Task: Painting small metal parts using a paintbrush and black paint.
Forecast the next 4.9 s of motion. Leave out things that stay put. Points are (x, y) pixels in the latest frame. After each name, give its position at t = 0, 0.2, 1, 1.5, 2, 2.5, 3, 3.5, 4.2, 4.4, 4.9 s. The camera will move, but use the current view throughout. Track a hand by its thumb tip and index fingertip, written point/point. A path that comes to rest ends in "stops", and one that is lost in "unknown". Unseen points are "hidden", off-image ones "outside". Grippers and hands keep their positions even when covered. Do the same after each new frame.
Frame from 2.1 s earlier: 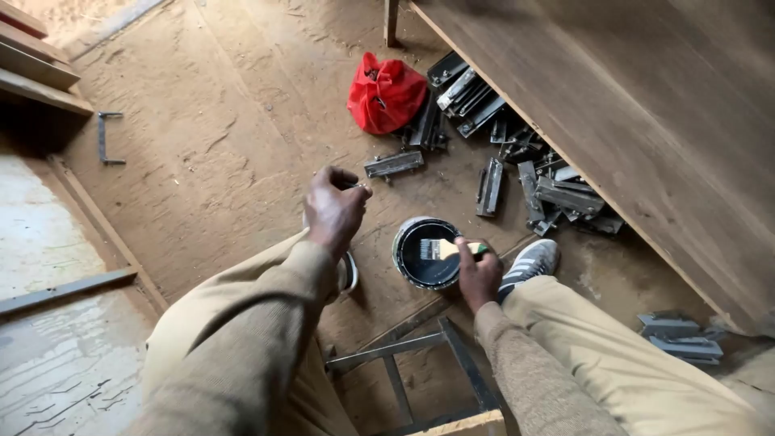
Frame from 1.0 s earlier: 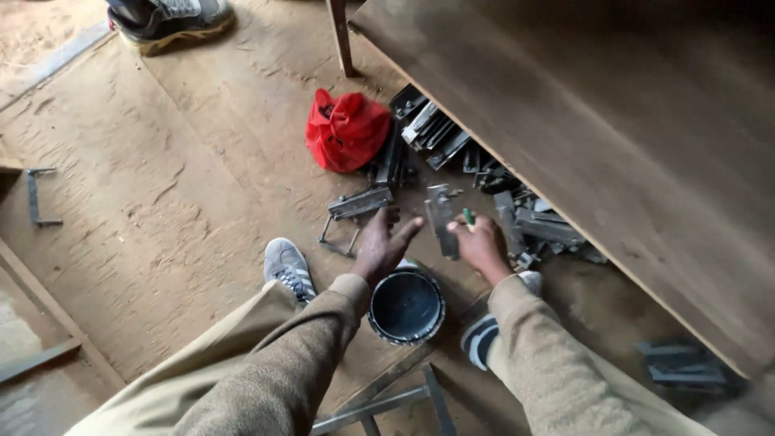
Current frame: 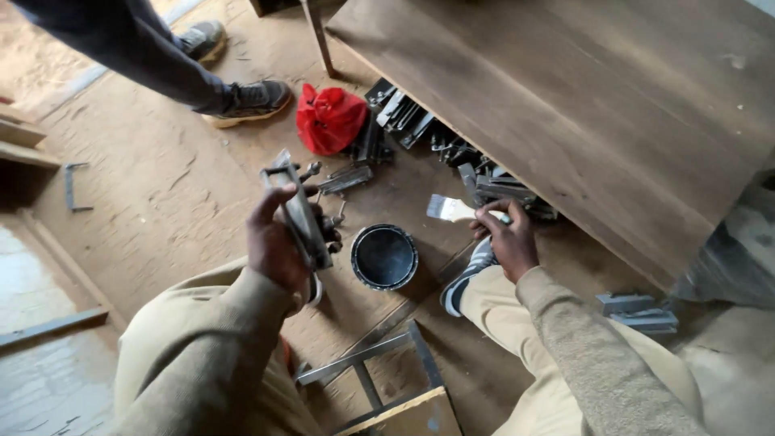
wooden-handled paintbrush: (460, 211) (445, 209) (407, 252) (393, 254) stops
metal clamp bracket with bolts: (300, 213) (295, 199) (296, 206) (329, 186) (344, 188) (341, 187) (335, 186) (338, 189) (334, 186) (336, 186) (319, 181)
left hand: (297, 189)/(317, 185) (294, 172)/(316, 172) (298, 177)/(299, 179) (354, 191)/(340, 188) (362, 200)/(343, 174) (356, 189)/(336, 172) (352, 193)/(331, 175) (354, 199)/(332, 182) (350, 196)/(328, 181) (353, 193)/(330, 180) (336, 187)/(315, 178)
right hand: (479, 211)/(483, 210) (455, 234)/(462, 227) (415, 262)/(422, 281) (360, 175)/(360, 196) (361, 189)/(364, 188) (365, 180)/(359, 195) (374, 173)/(369, 196) (365, 170)/(359, 183) (351, 196)/(358, 189) (355, 189)/(358, 190) (348, 163)/(342, 180)

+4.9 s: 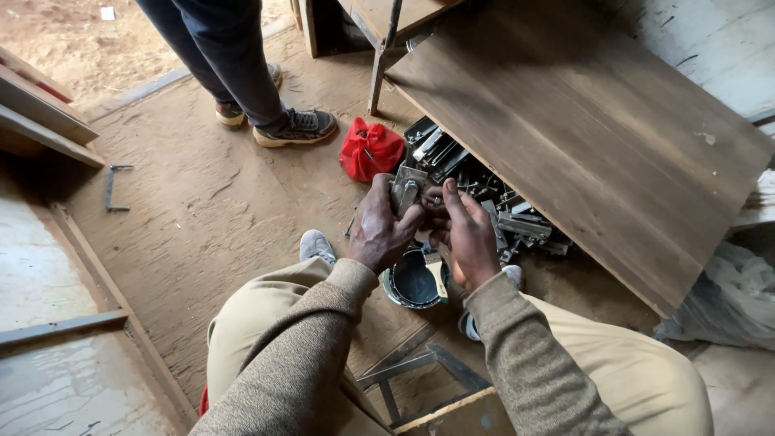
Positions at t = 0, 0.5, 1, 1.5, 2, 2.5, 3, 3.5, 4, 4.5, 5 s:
metal clamp bracket with bolts: (408, 195) (407, 194) (402, 186) (405, 193) (405, 190) (403, 190) (405, 189) (400, 189) (402, 192) (373, 200) (380, 210)
left hand: (422, 201)/(397, 193) (422, 198)/(400, 189) (419, 195)/(399, 189) (420, 198)/(397, 191) (421, 196)/(398, 195) (421, 195)/(398, 191) (420, 199)/(399, 194) (415, 196)/(393, 193) (415, 192)/(392, 182) (398, 183)/(374, 197) (397, 183)/(380, 202)
right hand: (449, 180)/(429, 196) (430, 195)/(433, 196) (430, 192)/(440, 181) (440, 186)/(431, 204) (430, 192)/(433, 195) (437, 186)/(436, 196) (450, 181)/(430, 203) (451, 200)/(439, 208) (423, 222)/(410, 239) (401, 223)/(407, 228) (405, 230)/(404, 222)

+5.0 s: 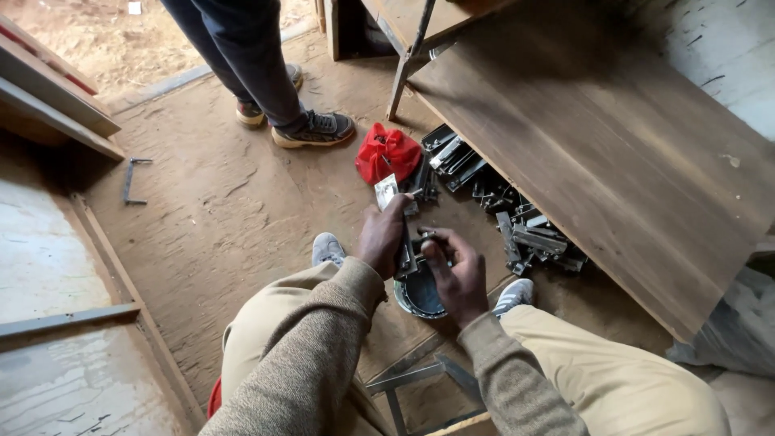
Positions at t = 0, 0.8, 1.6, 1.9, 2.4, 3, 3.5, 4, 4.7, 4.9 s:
metal clamp bracket with bolts: (397, 220) (392, 224) (394, 226) (404, 218) (435, 198) (452, 203) (433, 205) (446, 201) stops
left hand: (416, 194)/(396, 212) (411, 194)/(400, 210) (420, 194)/(403, 208) (427, 191)/(404, 208) (452, 177)/(426, 190) (468, 190)/(440, 199) (450, 197)/(425, 206) (460, 197)/(434, 196) (464, 198)/(438, 203) (467, 201)/(440, 203)
right hand: (423, 243)/(421, 234) (410, 235)/(406, 225) (417, 233)/(413, 225) (438, 245)/(437, 232) (465, 220)/(464, 215) (484, 235)/(475, 241) (459, 250)/(457, 240) (477, 228)/(465, 245) (465, 249)/(469, 237) (463, 251)/(461, 246)

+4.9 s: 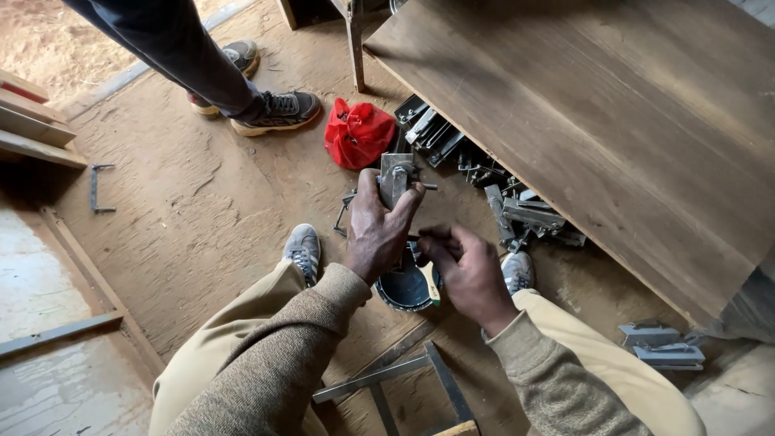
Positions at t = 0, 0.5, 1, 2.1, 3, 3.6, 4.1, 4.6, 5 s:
metal clamp bracket with bolts: (397, 194) (391, 194) (392, 194) (389, 211) (430, 224) (429, 228) stops
left hand: (418, 186)/(392, 189) (416, 184)/(388, 195) (414, 186)/(389, 194) (416, 188)/(404, 205) (425, 195)/(429, 216) (422, 193)/(428, 217) (425, 195)/(431, 214) stops
right hand: (420, 245)/(420, 237) (412, 250)/(427, 220) (432, 236)/(426, 253) (418, 251)/(423, 248) (445, 196)/(430, 226) (431, 205)/(421, 194) (456, 190)/(419, 199) (450, 192)/(418, 194) (447, 203)/(432, 195)

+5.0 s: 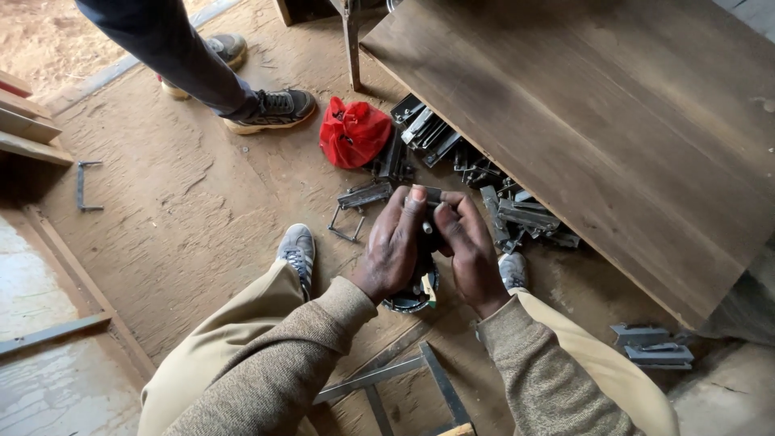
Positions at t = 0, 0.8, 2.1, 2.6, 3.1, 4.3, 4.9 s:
metal clamp bracket with bolts: (425, 233) (424, 238) (418, 232) (421, 234) (425, 245) (418, 244) (396, 223)
left hand: (421, 188)/(430, 212) (417, 190)/(434, 215) (405, 182)/(430, 206) (410, 186)/(430, 207) (423, 194)/(431, 221) (416, 184)/(433, 213) (373, 157)/(398, 179)
right hand: (444, 205)/(428, 197) (451, 195)/(431, 205) (435, 208)/(427, 192) (442, 201)/(425, 195) (457, 192)/(445, 205) (460, 194)/(455, 205) (435, 210)/(430, 227)

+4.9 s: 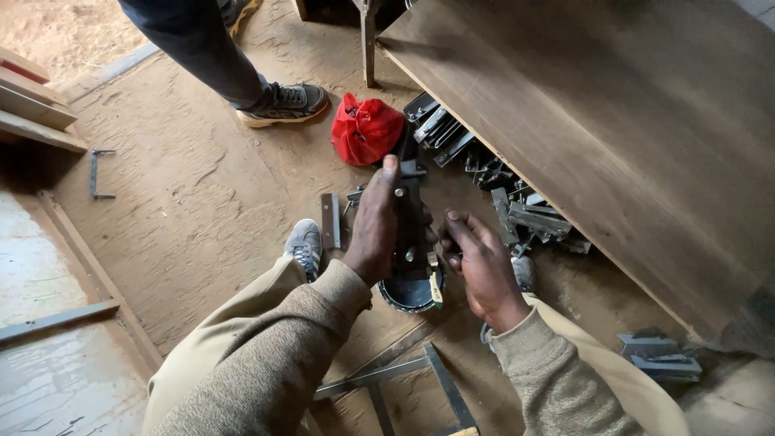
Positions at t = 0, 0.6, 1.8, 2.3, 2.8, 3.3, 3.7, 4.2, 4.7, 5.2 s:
metal clamp bracket with bolts: (409, 222) (381, 198) (388, 204) (382, 204) (391, 206) (388, 209) (392, 223) (391, 227) (384, 229) (377, 225)
left hand: (389, 155)/(412, 178) (326, 138)/(369, 165) (346, 144)/(378, 168) (327, 142)/(371, 169) (353, 140)/(384, 170) (346, 145)/(377, 174) (364, 152)/(392, 189) (367, 155)/(388, 193) (364, 154)/(388, 192) (353, 149)/(379, 190)
right hand: (449, 210)/(442, 227) (420, 245)/(411, 257) (410, 232)/(401, 250) (418, 244)/(395, 248) (423, 239)/(407, 260) (424, 227)/(433, 239) (422, 250)/(420, 243) (415, 242)/(413, 242) (403, 266)/(406, 252) (396, 246)/(403, 247)

